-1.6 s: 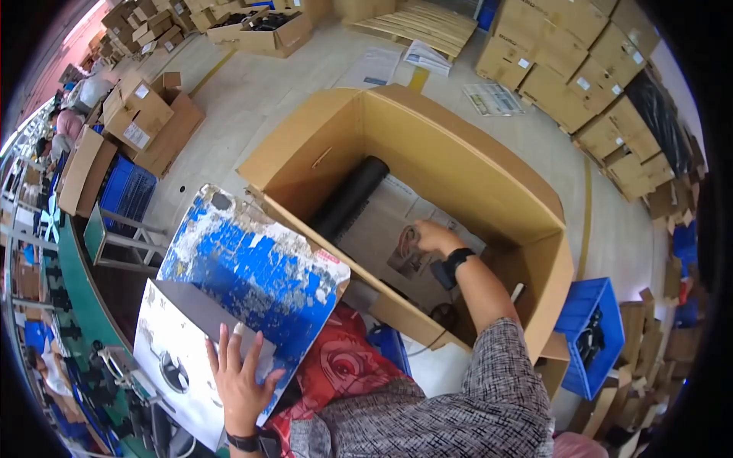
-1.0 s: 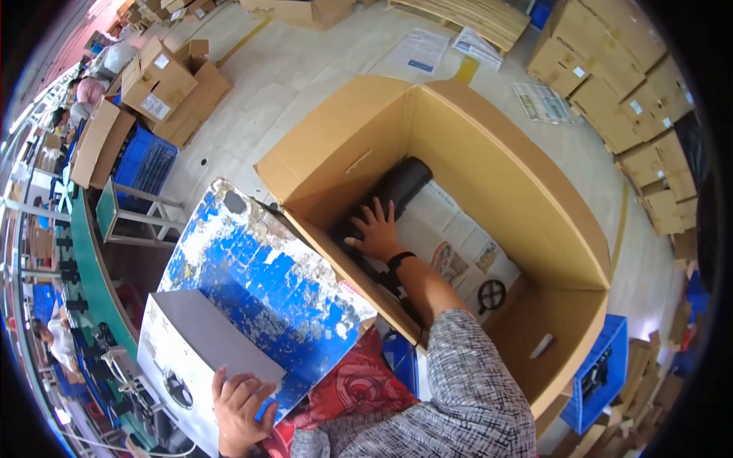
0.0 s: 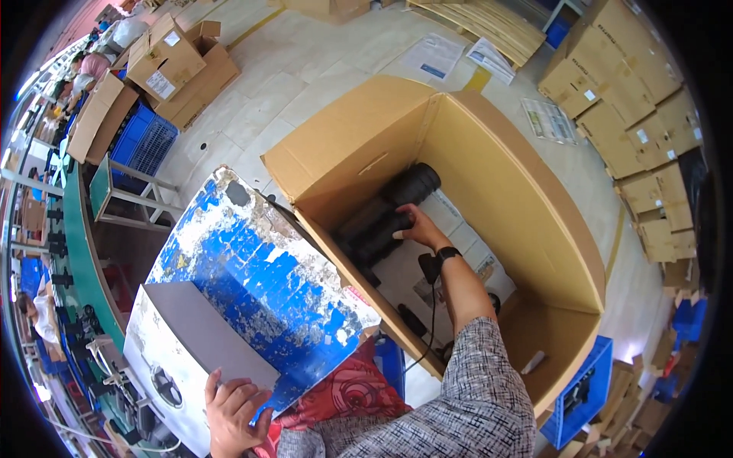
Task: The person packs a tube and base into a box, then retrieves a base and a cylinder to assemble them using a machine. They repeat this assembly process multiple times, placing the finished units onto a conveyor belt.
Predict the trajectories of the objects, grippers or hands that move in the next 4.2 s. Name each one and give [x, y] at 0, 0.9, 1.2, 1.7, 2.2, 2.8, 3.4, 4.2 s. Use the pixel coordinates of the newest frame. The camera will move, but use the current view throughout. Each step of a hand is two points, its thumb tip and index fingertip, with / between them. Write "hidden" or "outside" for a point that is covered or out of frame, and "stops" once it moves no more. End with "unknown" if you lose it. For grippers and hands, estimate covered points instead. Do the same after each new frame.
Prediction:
first stack of black ring bases: [384, 232] [397, 236] [351, 247] [254, 316] [283, 295] stops
right hand: [394, 231]/[395, 208] [411, 248]/[407, 221] [377, 270]/[357, 226] [285, 341]/[270, 340] [329, 315]/[296, 316] [333, 312]/[290, 312] [379, 217]/[392, 209] [370, 241]/[367, 221]

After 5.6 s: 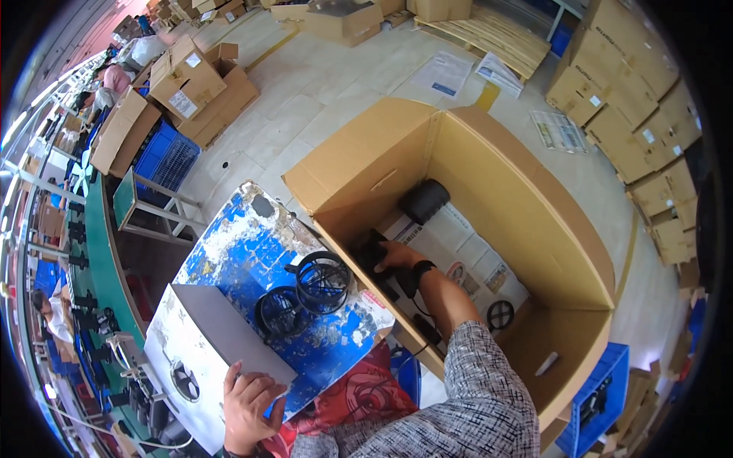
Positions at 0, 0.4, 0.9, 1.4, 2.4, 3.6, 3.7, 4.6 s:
second stack of black ring bases: [371, 252] [375, 246] [398, 249] [358, 322] [326, 325] [318, 362] stops
black ring base with crossbars: hidden hidden hidden hidden hidden [220, 423] [219, 415] [196, 350]
left hand: [279, 400]/[283, 393] [283, 399]/[287, 392] [304, 397]/[307, 386] [317, 349]/[333, 325] [331, 389]/[337, 372] [213, 442]/[197, 419] [214, 432]/[195, 408] [188, 363]/[173, 357]
right hand: [375, 270]/[371, 254] [379, 269]/[377, 251] [405, 289]/[400, 253] [363, 358]/[338, 347] [360, 350]/[341, 347] [210, 427]/[185, 416] [217, 424]/[184, 413] [195, 360]/[175, 340]

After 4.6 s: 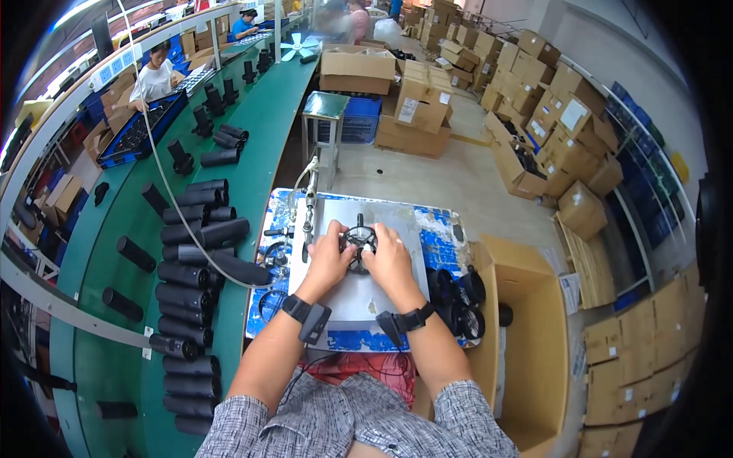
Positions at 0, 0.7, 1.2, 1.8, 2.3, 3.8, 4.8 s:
black plastic tube: [155, 198] [155, 198] [155, 198] [155, 198] [155, 198] [122, 189] [368, 233]
left hand: [354, 248]/[344, 231] [335, 258]/[334, 249] [268, 237]/[275, 218] [357, 275]/[359, 260] [358, 275]/[356, 262] [122, 179]/[117, 158] [325, 311]/[327, 292]
right hand: [368, 252]/[375, 228] [358, 269]/[377, 236] [351, 272]/[371, 232] [362, 248]/[365, 227] [369, 240]/[375, 231] [363, 299]/[376, 304] [356, 251]/[381, 226]

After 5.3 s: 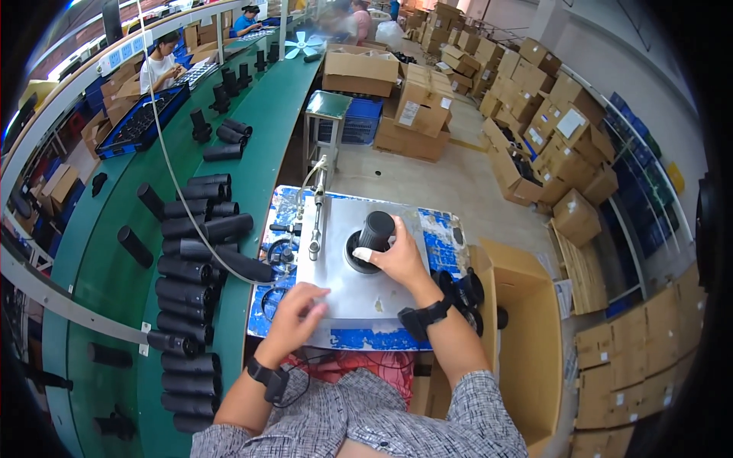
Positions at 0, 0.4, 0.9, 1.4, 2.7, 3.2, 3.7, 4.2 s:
black ring base with crossbars: [364, 252] [364, 252] [364, 252] [375, 225] [132, 248] stops
black plastic tube: [376, 234] [375, 233] [375, 231] [438, 213] [122, 236] stops
black plastic tube: [150, 200] [150, 200] [150, 200] [150, 200] [150, 200] [162, 182] [105, 198] [169, 296]
left hand: [324, 303]/[327, 290] [280, 226]/[277, 219] [280, 231]/[272, 226] [285, 320]/[266, 293] [160, 196]/[144, 174] [167, 186]/[156, 171] [101, 196]/[88, 185] [137, 281]/[149, 282]
right hand: [360, 247]/[382, 219] [367, 249]/[383, 224] [366, 250]/[382, 226] [395, 236]/[422, 188] [369, 305]/[373, 297] [368, 304]/[375, 298] [368, 295]/[370, 289] [368, 292]/[370, 287]

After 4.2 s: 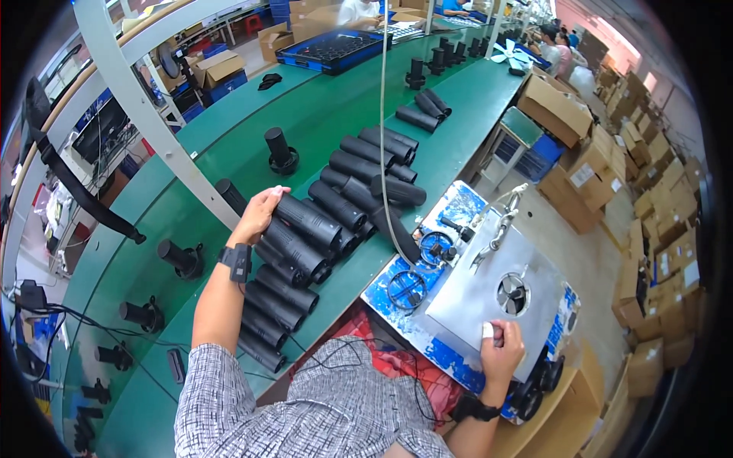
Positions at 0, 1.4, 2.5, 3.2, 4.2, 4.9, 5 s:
black plastic tube: [307, 220] [335, 204] stops
black ring base with crossbars: hidden hidden [555, 355] [503, 311] [497, 320] [512, 287] [511, 288]
left hand: [279, 188]/[289, 194] [362, 275]/[372, 266] [495, 335]/[501, 324] [491, 323]/[495, 300] [488, 320]/[492, 296] [506, 284]/[506, 267] [502, 281]/[504, 264]
right hand: [490, 327]/[495, 324] [488, 357]/[492, 355] [557, 366]/[559, 351] [487, 347]/[512, 325] [497, 330]/[519, 306] [515, 297]/[534, 276] [512, 298]/[532, 276]

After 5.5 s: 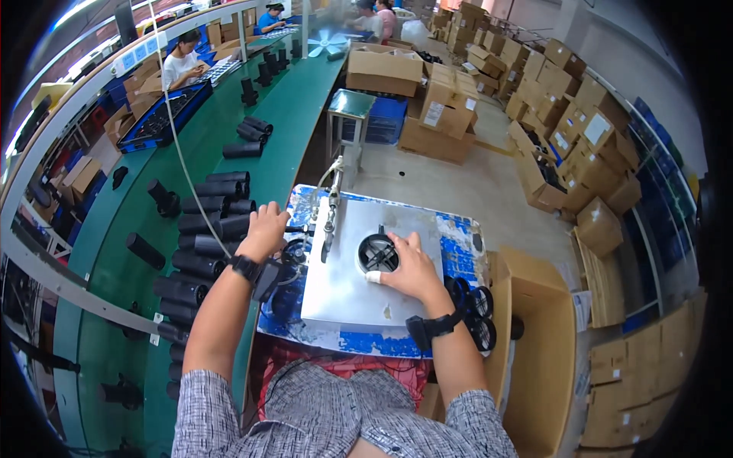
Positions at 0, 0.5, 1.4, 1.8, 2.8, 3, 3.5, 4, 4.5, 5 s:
black plastic tube: [145, 251] [145, 251] [145, 251] [145, 251] [360, 265] [402, 265] [398, 231] [389, 240] stops
left hand: [280, 239]/[286, 219] [297, 232]/[290, 225] [372, 280]/[376, 267] [293, 264]/[289, 239] [290, 300]/[311, 256] [353, 296]/[351, 263] [346, 301]/[350, 289] [346, 304]/[352, 294] [342, 299]/[347, 292] [296, 230]/[292, 227]
right hand: [372, 277]/[392, 233] [377, 274]/[397, 234] [391, 246]/[397, 240] [423, 260]/[433, 247] [353, 301]/[362, 275] [376, 274]/[395, 247] [384, 245]/[410, 222] [379, 256]/[400, 230] stops

